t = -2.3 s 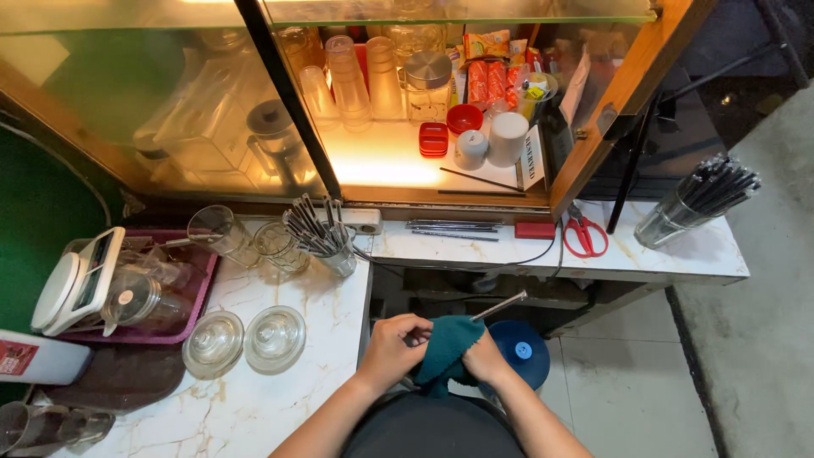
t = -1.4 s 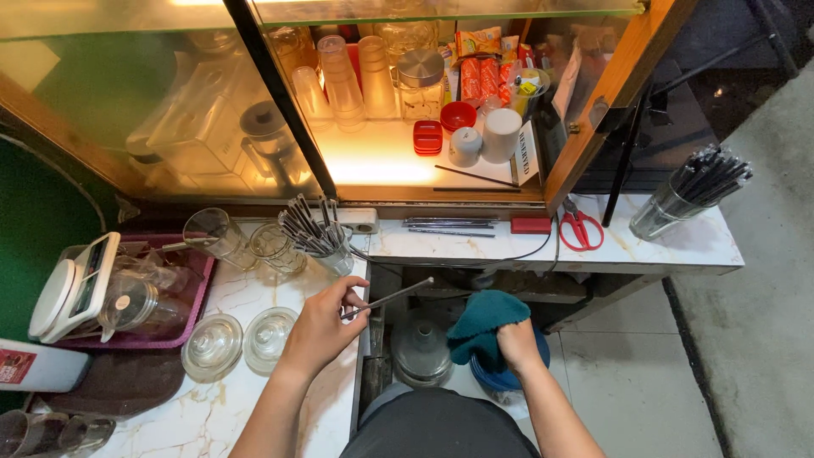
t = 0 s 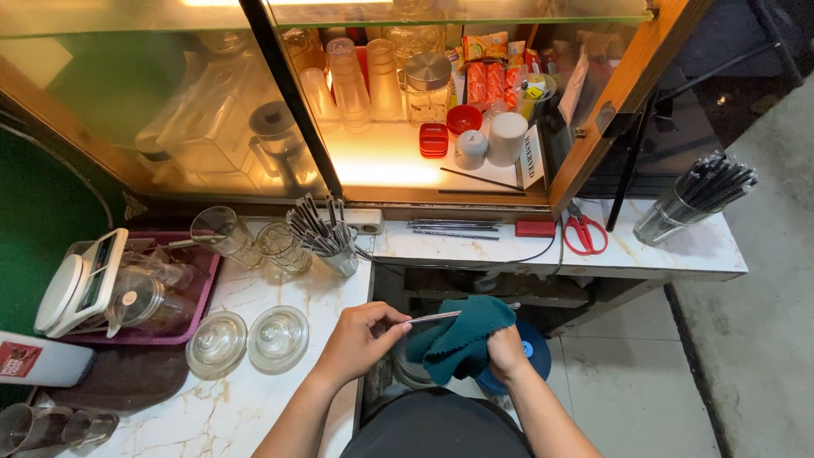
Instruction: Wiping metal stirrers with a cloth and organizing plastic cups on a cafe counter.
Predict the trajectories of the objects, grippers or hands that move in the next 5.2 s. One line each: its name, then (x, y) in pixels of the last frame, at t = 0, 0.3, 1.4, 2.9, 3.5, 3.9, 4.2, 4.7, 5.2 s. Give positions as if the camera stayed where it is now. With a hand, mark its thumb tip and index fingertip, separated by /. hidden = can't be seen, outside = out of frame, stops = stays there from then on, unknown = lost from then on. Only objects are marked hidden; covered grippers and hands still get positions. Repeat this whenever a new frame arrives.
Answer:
teal cloth: (460, 338) (463, 336) (447, 342) (464, 333) (469, 332) (468, 335) (469, 334) (470, 334) (474, 330)
metal stirrer: (448, 314) (432, 313) (454, 330) (421, 306) (364, 270) (298, 232) (325, 235) hidden hidden
left hand: (408, 329)/(405, 325) (392, 319)/(395, 316) (455, 356)/(458, 335) (387, 313)/(389, 302) (316, 280)/(317, 273) (275, 227)/(263, 220) (323, 231)/(313, 221) (363, 237)/(354, 221) (430, 253)/(434, 239)
right hand: (478, 312)/(467, 310) (480, 311)/(470, 310) (449, 353)/(449, 339) (487, 308)/(474, 310) stops

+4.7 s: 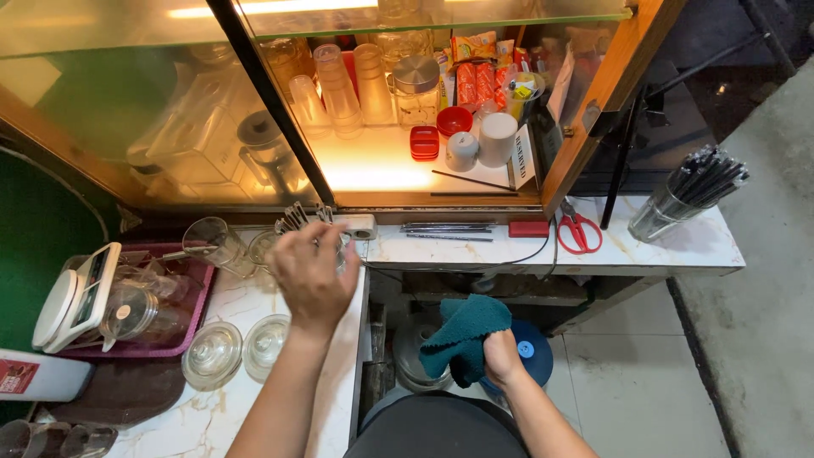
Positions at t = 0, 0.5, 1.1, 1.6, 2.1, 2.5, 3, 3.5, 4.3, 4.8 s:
teal cloth: (464, 335) (468, 330) (469, 332) (467, 332) (434, 351) (455, 340) (469, 333) (444, 344) (442, 353) (448, 349)
metal stirrer: (449, 238) (449, 238) (448, 244) (457, 239) (460, 327) (419, 325) (389, 313) (459, 344) (474, 326) (463, 325)
left hand: (349, 242)/(340, 227) (422, 254)/(426, 241) (419, 251)/(423, 242) (432, 259)/(430, 254) (421, 342)/(414, 301) (391, 333)/(380, 308) (375, 324)/(374, 288) (454, 357)/(454, 314) (422, 350)/(424, 343) (417, 341)/(419, 335)
right hand: (479, 313)/(464, 311) (482, 312)/(468, 310) (483, 313)/(469, 312) (479, 312)/(466, 308) (432, 337)/(427, 341) (462, 320)/(454, 318) (439, 342)/(457, 334) (440, 353)/(444, 343) (438, 338)/(434, 343) (456, 325)/(449, 324)

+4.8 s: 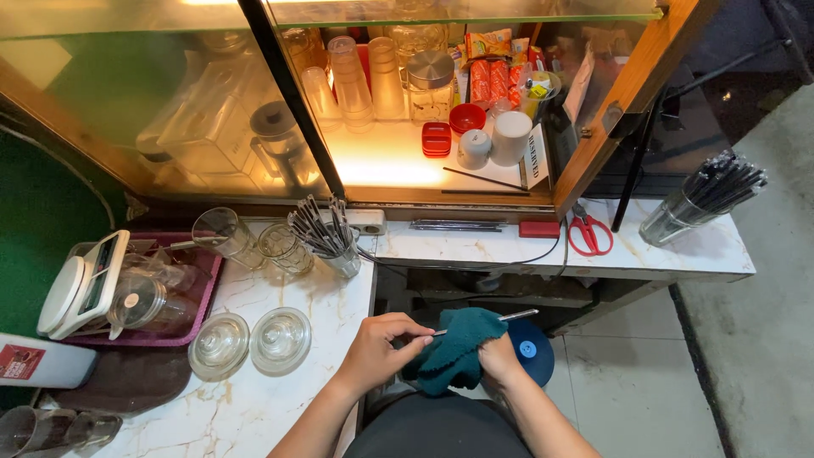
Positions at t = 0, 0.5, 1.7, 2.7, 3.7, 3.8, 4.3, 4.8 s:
teal cloth: (455, 347) (475, 337) (453, 348) (464, 336) (458, 347) stops
metal stirrer: (473, 324) (429, 321) (481, 330) (417, 312) (310, 256) (323, 256) (325, 254) hidden
left hand: (427, 340)/(430, 333) (391, 329)/(395, 322) (429, 340)/(434, 333) (375, 316)/(378, 306) (298, 256)/(279, 240) (316, 257)/(303, 247) (306, 261)/(295, 255) (329, 253)/(315, 235)
right hand: (464, 323)/(457, 323) (491, 312)/(482, 310) (455, 335)/(447, 331) (475, 319)/(468, 318) (463, 324)/(450, 318) (463, 323)/(449, 320) (468, 321)/(454, 316) (467, 321)/(454, 316)

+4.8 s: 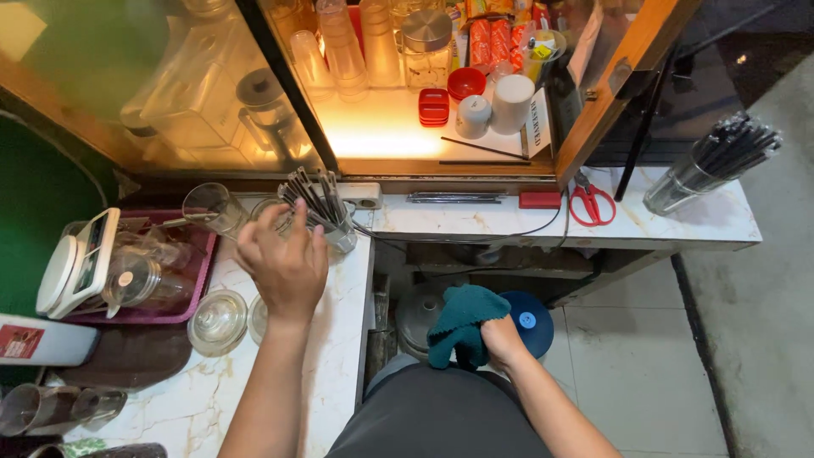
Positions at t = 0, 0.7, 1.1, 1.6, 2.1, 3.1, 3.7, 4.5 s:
teal cloth: (464, 323) (491, 338) (500, 333) (464, 313) (487, 297) (473, 300) (468, 312) (506, 307)
metal stirrer: hidden hidden (456, 209) (496, 286) (440, 293) (492, 288) (486, 287) (286, 210)
left hand: (328, 230)/(314, 212) (423, 216)/(425, 210) (428, 223)/(425, 220) (454, 306)/(449, 289) (413, 298)/(401, 280) (476, 298)/(476, 261) (439, 296)/(437, 293) (259, 229)/(254, 213)
right hand: (470, 300)/(457, 296) (500, 318)/(488, 313) (509, 314)/(497, 307) (461, 309)/(452, 307) (493, 282)/(483, 279) (463, 314)/(461, 299) (472, 292)/(463, 292) (524, 284)/(512, 284)

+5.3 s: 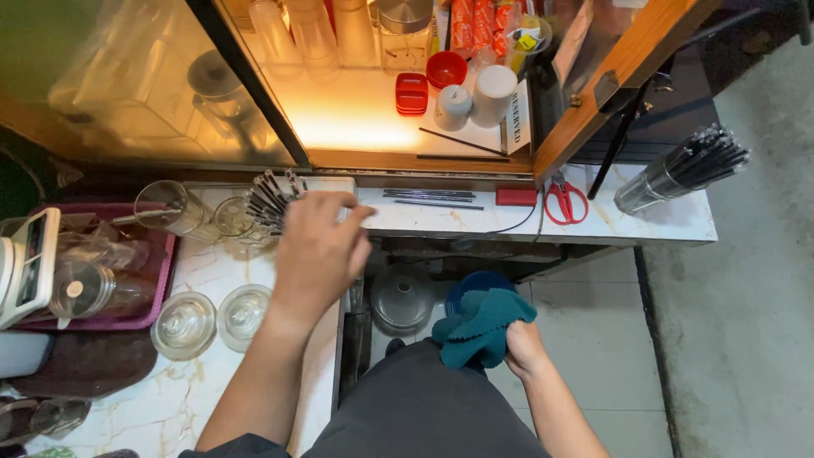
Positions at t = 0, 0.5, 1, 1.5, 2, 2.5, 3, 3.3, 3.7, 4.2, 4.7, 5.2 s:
teal cloth: (481, 326) (485, 331) (462, 314) (446, 315) (466, 307) (473, 287) (473, 282) (476, 281) (479, 283) (479, 282) (471, 283) (474, 288)
metal stirrer: (439, 205) (439, 205) (484, 275) (450, 302) (469, 291) (463, 274) (463, 270) (467, 272) (469, 289) (469, 288) (464, 292) (466, 306)
left hand: (363, 233)/(370, 213) (406, 212)/(415, 203) (440, 285)/(436, 254) (407, 319)/(407, 285) (381, 299)/(382, 275) (395, 290)/(391, 259) (395, 285)/(389, 254) (395, 284)/(389, 256) (387, 286)/(382, 259) (387, 287)/(381, 256) (388, 288)/(383, 258) (387, 287)/(385, 262)
right hand: (498, 303)/(484, 299) (504, 311)/(491, 306) (468, 307)/(458, 300) (453, 298)/(444, 291) (476, 285)/(468, 283) (488, 269)/(481, 267) (483, 270)/(478, 272) (483, 272)/(480, 276) (473, 287)/(468, 280) (466, 292)/(466, 281) (461, 292)/(455, 259) (450, 291)/(444, 259)

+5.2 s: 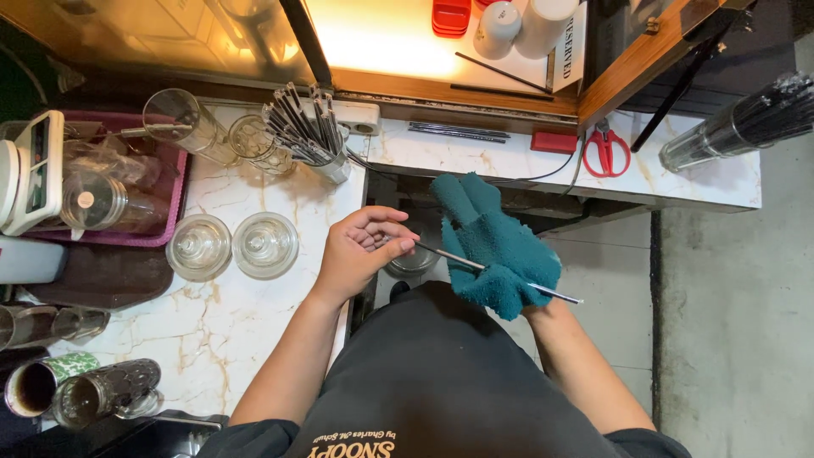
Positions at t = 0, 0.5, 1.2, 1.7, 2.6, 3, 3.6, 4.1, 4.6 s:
teal cloth: (496, 251) (484, 266) (502, 270) (502, 270) (487, 267) (476, 260) (475, 271) (482, 273) (493, 276)
metal stirrer: (490, 270) (478, 252) (487, 273) (484, 284) (488, 265) (482, 256) (274, 130) hidden hidden
left hand: (404, 244)/(403, 217) (405, 258)/(402, 234) (408, 261)/(403, 234) (398, 257)/(397, 229) (426, 261)/(417, 226) (426, 263)/(432, 249) (231, 138)/(227, 137) (306, 144)/(320, 112) (424, 156)/(433, 136)
right hand: (469, 253)/(467, 218) (496, 255)/(488, 253) (488, 275)/(469, 240) (459, 285)/(464, 225) (483, 266)/(478, 243) (466, 259)/(459, 250) (459, 259)/(458, 274) (474, 261)/(466, 268) (490, 277)/(484, 270)

